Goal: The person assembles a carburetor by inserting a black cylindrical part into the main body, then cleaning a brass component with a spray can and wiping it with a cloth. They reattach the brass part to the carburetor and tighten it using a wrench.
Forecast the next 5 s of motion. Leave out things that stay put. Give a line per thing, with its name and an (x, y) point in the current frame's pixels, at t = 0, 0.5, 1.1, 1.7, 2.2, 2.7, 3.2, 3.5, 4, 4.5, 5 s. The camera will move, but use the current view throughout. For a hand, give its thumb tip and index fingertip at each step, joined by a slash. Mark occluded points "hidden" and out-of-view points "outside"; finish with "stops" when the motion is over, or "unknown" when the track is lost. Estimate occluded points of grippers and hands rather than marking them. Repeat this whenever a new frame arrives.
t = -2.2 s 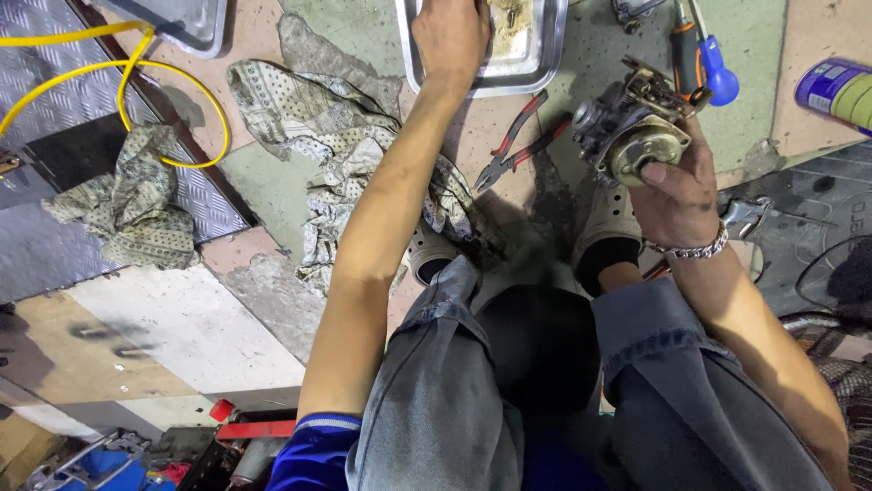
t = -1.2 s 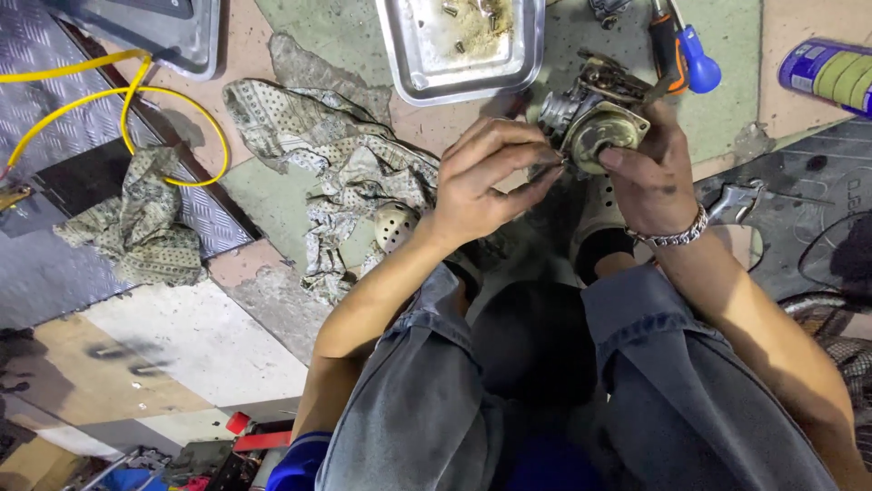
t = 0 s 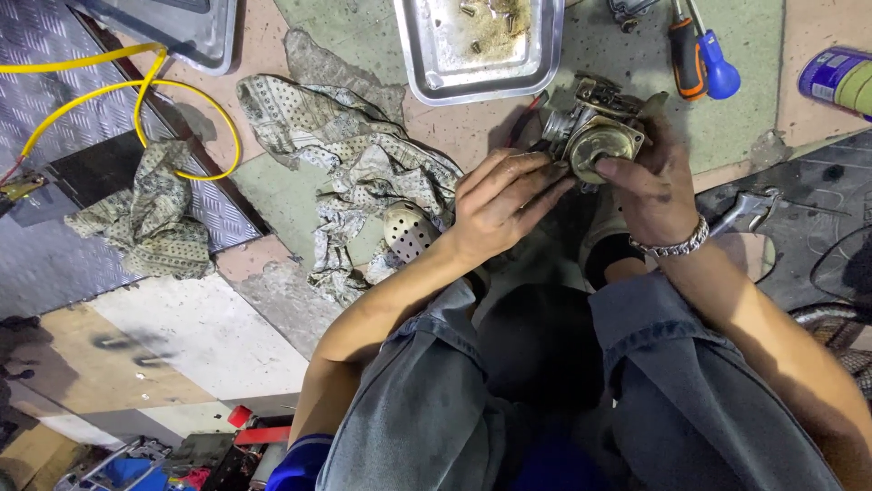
metal carburetor with round brass cover: (597, 132) (597, 139) (599, 139) (598, 136) (597, 136) (601, 129) (581, 140) (576, 142) (567, 151) (557, 168) (554, 171)
left hand: (565, 175)/(560, 175) (567, 181)/(562, 173) (571, 180)/(563, 171) (568, 176)/(561, 170) (568, 174)/(557, 169) (494, 91)/(490, 84) (466, 43)/(472, 27) (466, 51)/(472, 32) (495, 111)/(490, 95) (544, 185)/(546, 166) (550, 190)/(550, 126)
right hand: (577, 171)/(606, 126) (607, 178)/(615, 111) (593, 175)/(617, 143) (588, 174)/(616, 141) (593, 169)/(611, 129) (613, 165)/(622, 111) (589, 178)/(601, 123) (581, 179)/(603, 124) (562, 188)/(591, 130) (543, 212)/(576, 131) (546, 219)/(570, 134)

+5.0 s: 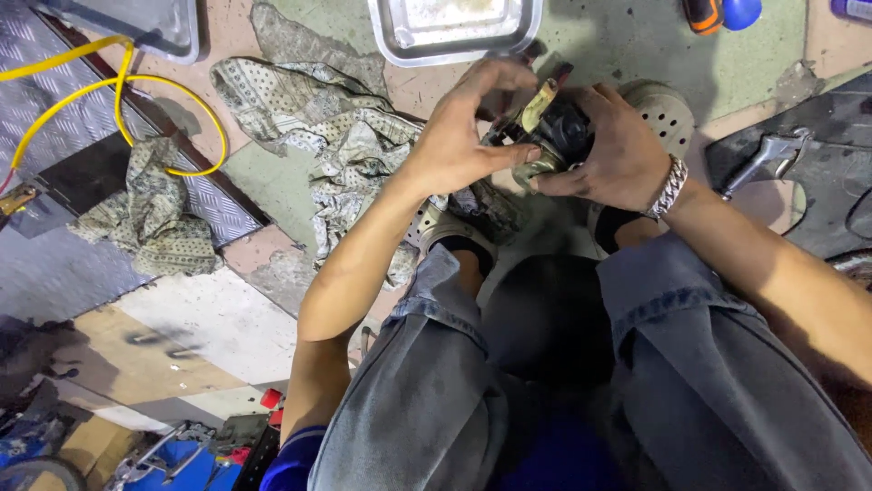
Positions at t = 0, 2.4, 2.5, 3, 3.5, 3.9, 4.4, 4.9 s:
metal carburetor with round brass cover: (545, 132) (514, 144) (509, 144) (506, 146) (512, 156) (525, 155) stops
long blue-handled screwdriver: (740, 11) (771, 91) (764, 97) (737, 210) (769, 171) (687, 202) (680, 207) (690, 218)
small metal screw: hidden hidden hidden hidden (554, 141) (572, 143) stops
left hand: (541, 153)/(536, 81) (484, 159)/(514, 133) (476, 155)/(509, 135) (490, 179)/(494, 138) (526, 194)/(506, 129) (542, 198)/(511, 120) stops
right hand: (541, 185)/(563, 90) (796, 48)/(773, 30) (800, 84)/(775, 54) (679, 138)/(700, 169) (817, 187)/(798, 173) (725, 203)/(731, 205) (706, 205)/(703, 214) (715, 239)/(708, 219)

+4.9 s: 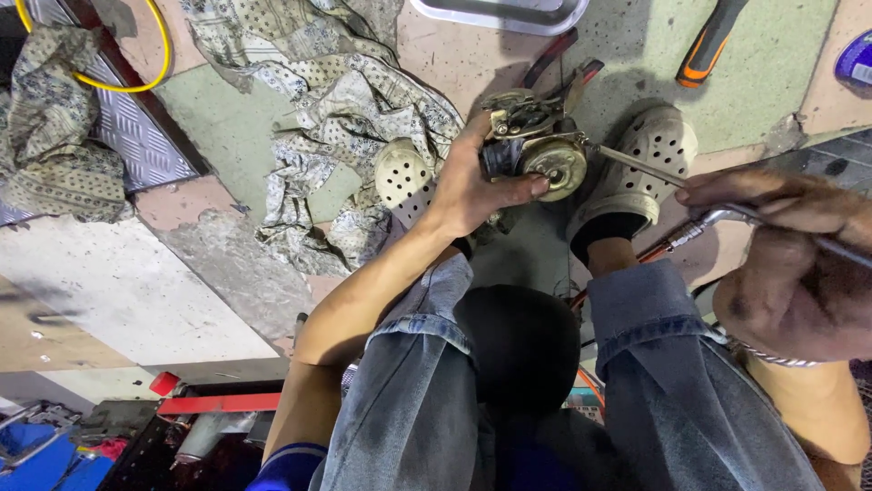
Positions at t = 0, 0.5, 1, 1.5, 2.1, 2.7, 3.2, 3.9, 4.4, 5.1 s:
metal carburetor with round brass cover: (535, 147) (537, 149) (534, 143) (553, 140) (552, 143) (555, 143) (558, 143) (554, 141) (560, 141) (561, 143)
long blue-handled screwdriver: (763, 220) (762, 218) (763, 260) (754, 326) (797, 310) (815, 305) (831, 279) (823, 289) (825, 269) (834, 259)
small metal screw: (585, 139) (586, 143) (585, 135) (604, 135) (603, 143) (600, 140) (603, 142) (602, 141) (606, 141) (609, 144)
left hand: (547, 191)/(525, 104) (547, 198)/(530, 116) (546, 189)/(523, 106) (564, 194)/(536, 94) (558, 199)/(531, 90) (560, 201)/(532, 91) (561, 202)/(538, 97) (561, 200)/(534, 89) (566, 201)/(544, 94) (566, 205)/(546, 93)
right hand: (757, 244)/(772, 223) (797, 218)/(796, 236) (728, 236)/(732, 252) (682, 303)/(700, 258) (704, 254)/(737, 242) (750, 272)/(757, 243) (771, 293)/(798, 215) (769, 273)/(761, 241) (763, 297)/(775, 224) (786, 332)/(795, 225)

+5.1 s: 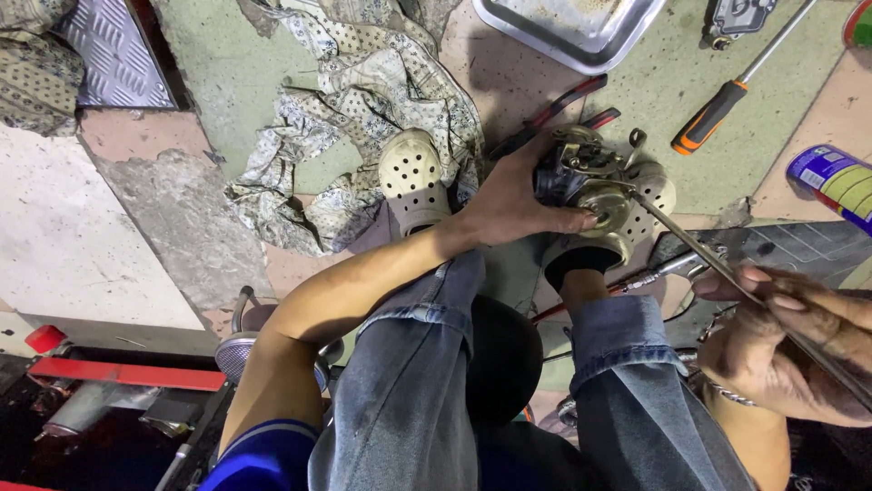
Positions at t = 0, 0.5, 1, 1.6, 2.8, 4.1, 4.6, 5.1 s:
metal carburetor with round brass cover: (589, 180) (581, 160) (584, 159) (583, 161) (578, 153) (573, 152) (537, 128) (508, 97)
long blue-handled screwdriver: (777, 319) (752, 351) (753, 354) (714, 375) (725, 360) (741, 352) (783, 326) (689, 271)
small metal screw: (631, 191) (626, 157) (628, 156) hidden hidden hidden hidden hidden
left hand: (587, 234)/(579, 135) (588, 203)/(575, 126) (589, 206)/(578, 130) (592, 206)/(567, 122) (587, 196)/(557, 119) (585, 199)/(552, 111) (534, 166)/(535, 102) (551, 149)/(512, 42)
right hand: (725, 374)/(763, 287) (708, 329)/(740, 330) (698, 308)/(724, 322) (648, 346)/(670, 317) (696, 359)/(693, 327) (693, 319)/(713, 310) (774, 382)/(731, 337) (669, 325)/(676, 276)

